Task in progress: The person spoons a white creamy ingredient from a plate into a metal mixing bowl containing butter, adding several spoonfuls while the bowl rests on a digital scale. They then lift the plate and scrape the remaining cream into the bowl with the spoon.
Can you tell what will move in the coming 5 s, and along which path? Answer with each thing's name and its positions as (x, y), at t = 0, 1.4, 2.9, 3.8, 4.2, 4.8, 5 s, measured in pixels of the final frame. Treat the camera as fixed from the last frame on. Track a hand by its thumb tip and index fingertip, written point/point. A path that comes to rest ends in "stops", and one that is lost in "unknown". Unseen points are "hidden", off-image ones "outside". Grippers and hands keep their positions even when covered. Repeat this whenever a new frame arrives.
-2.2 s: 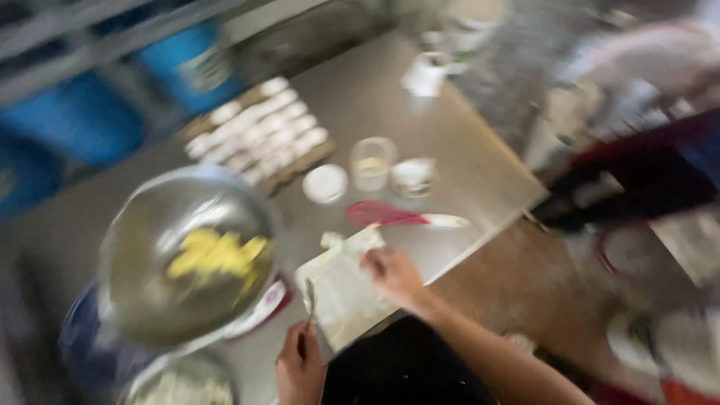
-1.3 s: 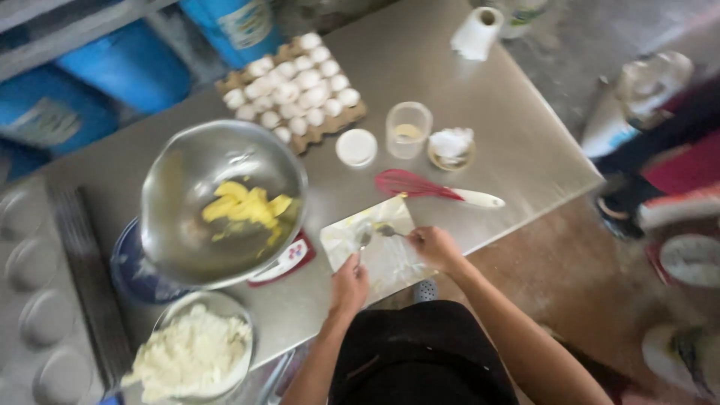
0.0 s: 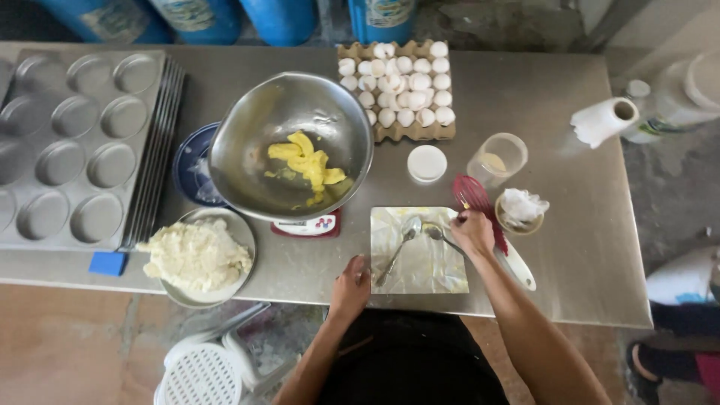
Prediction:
metal spoon: (398, 249) (398, 249) (398, 249) (340, 241) (207, 277) (235, 282) (233, 282)
metal spoon with butter residue: (444, 240) (423, 232) stops
left hand: (366, 271)/(360, 256) (286, 284)/(291, 276) (252, 321)/(249, 304) (198, 312)/(210, 312) (190, 297)/(204, 295) (192, 296)/(206, 296) (197, 297)/(210, 296)
right hand: (453, 220)/(457, 217) (336, 275)/(339, 272) (386, 252)/(389, 251) (349, 259)/(353, 258) (230, 287)/(219, 278) (245, 281)/(244, 279) (246, 285)/(245, 283)

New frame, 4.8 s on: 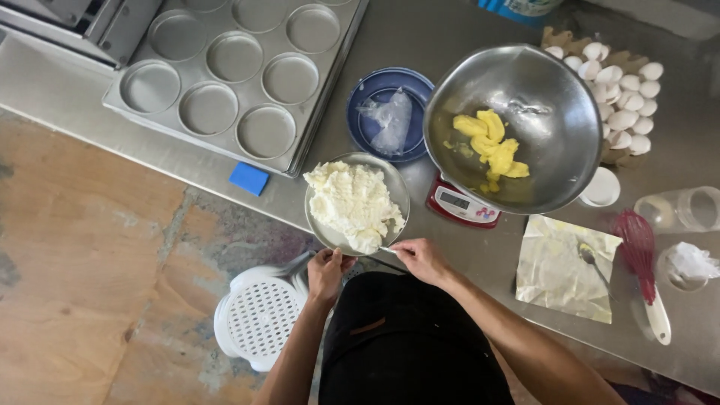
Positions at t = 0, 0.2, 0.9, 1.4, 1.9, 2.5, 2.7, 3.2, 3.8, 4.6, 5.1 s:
metal spoon: (382, 247) (385, 248) (630, 121) (590, 107) (543, 169) (375, 230) (374, 233) (379, 245) (576, 136) (385, 221) (380, 220)
right hand: (397, 252)/(391, 248) (401, 256)/(394, 253) (623, 152)/(626, 130) (590, 136)/(591, 125) (537, 201)/(545, 183) (402, 257)/(384, 236) (404, 257)/(381, 238) (397, 255)/(384, 247) (566, 177)/(565, 158) (406, 248)/(395, 226) (395, 236)/(388, 230)

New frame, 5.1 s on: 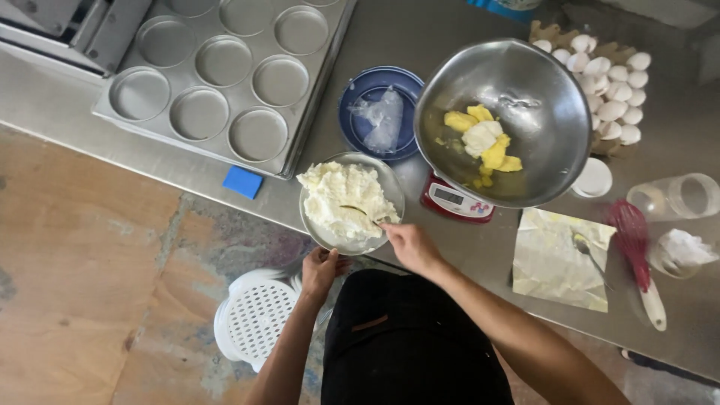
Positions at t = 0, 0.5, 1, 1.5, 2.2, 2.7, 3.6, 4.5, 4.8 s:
metal spoon: (370, 217) (386, 222) (379, 221) (388, 233) (572, 102) (554, 88) (570, 101) (401, 220) (363, 217)
right hand: (388, 232)/(381, 227) (414, 243)/(412, 238) (412, 231)/(397, 225) (402, 233)/(401, 234) (582, 132)/(579, 129) (570, 116)/(564, 116) (585, 128)/(570, 134) (421, 229)/(416, 224) (392, 238)/(376, 222)

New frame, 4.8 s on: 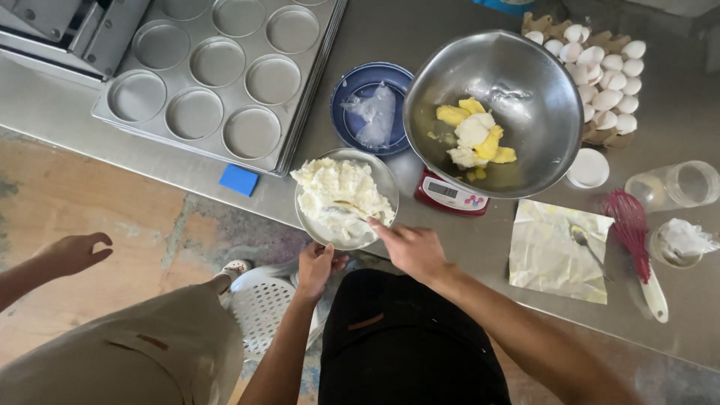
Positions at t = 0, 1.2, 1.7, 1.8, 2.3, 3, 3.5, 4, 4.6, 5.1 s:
metal spoon: (358, 215) (375, 230) (356, 240) (357, 244) (365, 246) (371, 238) (470, 177) (544, 122) (568, 123) (694, 75)
left hand: (330, 245)/(333, 241) (330, 254)/(335, 244) (330, 249)/(335, 245) (330, 249)/(337, 245) (334, 241)/(335, 249) (325, 231)/(306, 234) (334, 242)/(326, 239) (345, 246)/(339, 240) (333, 249)/(330, 243) (328, 247)/(326, 244)
right hand: (387, 235)/(371, 220) (392, 235)/(387, 233) (376, 259)/(367, 245) (375, 254)/(362, 245) (384, 249)/(372, 250) (392, 245)/(379, 243) (495, 198)/(482, 187) (554, 157)/(554, 143) (581, 153)/(571, 146) (609, 138)/(598, 132)

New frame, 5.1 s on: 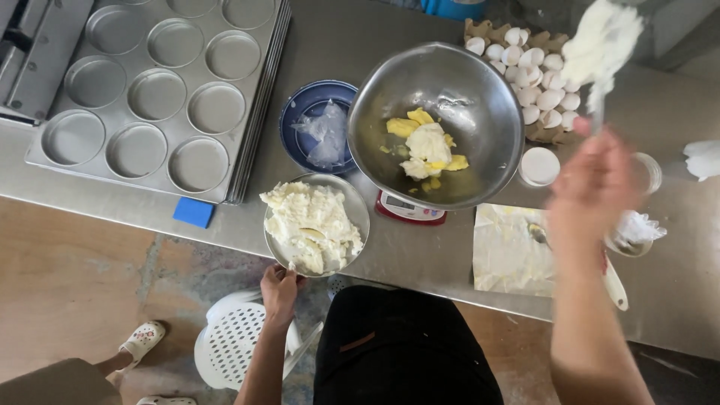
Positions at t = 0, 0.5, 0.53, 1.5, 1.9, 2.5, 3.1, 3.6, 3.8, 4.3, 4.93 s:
metal spoon: (599, 90) (470, 135) (470, 135) (347, 258) (334, 265) (651, 50) (529, 76) (486, 114) (496, 107) (501, 110) (549, 148)
left hand: (292, 269)/(290, 265) (292, 266)/(290, 261) (292, 266)/(289, 261) (293, 265)/(289, 260) (292, 264)/(290, 261) (288, 270)/(286, 265) (286, 269)/(283, 262) (289, 271)/(288, 264) (290, 270)/(288, 264) (289, 271)/(287, 265) (402, 264)/(396, 254)
right hand: (532, 152)/(523, 146) (480, 157)/(473, 160) (482, 158)/(472, 163) (372, 273)/(363, 265) (356, 271)/(345, 269) (595, 117)/(595, 108) (519, 145)/(516, 143) (507, 142)/(492, 147) (517, 137)/(502, 144) (519, 140)/(505, 147) (565, 191)/(551, 192)

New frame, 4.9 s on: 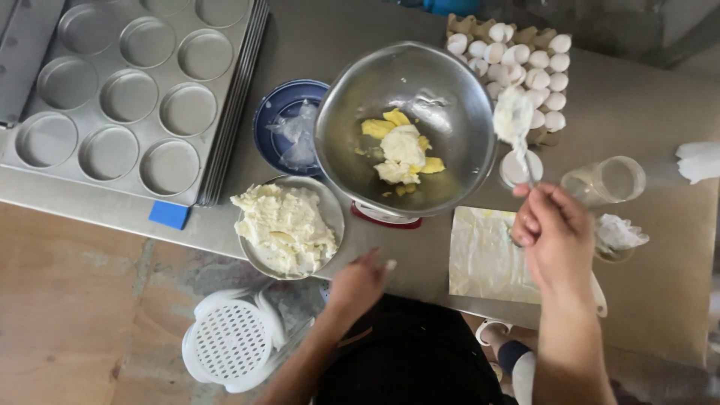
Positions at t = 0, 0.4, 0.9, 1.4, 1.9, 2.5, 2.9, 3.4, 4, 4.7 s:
metal spoon: (521, 149) (545, 200) (551, 205) (546, 206) (538, 205) (342, 230) (317, 220) (335, 232) (333, 246) (331, 249)
left hand: (382, 264)/(377, 254) (419, 257)/(409, 229) (419, 256)/(404, 250) (421, 255)/(404, 249) (423, 251)/(403, 245) (304, 288)/(301, 292) (281, 272)/(289, 270) (285, 269)/(293, 268) stops
right hand: (537, 194)/(523, 195) (559, 240)/(543, 240) (563, 244)/(547, 244) (559, 243)/(545, 243) (552, 242)/(534, 242) (373, 247)/(363, 233) (360, 230)/(333, 220) (351, 238)/(345, 237) (352, 247)/(338, 251) (350, 246)/(336, 250)

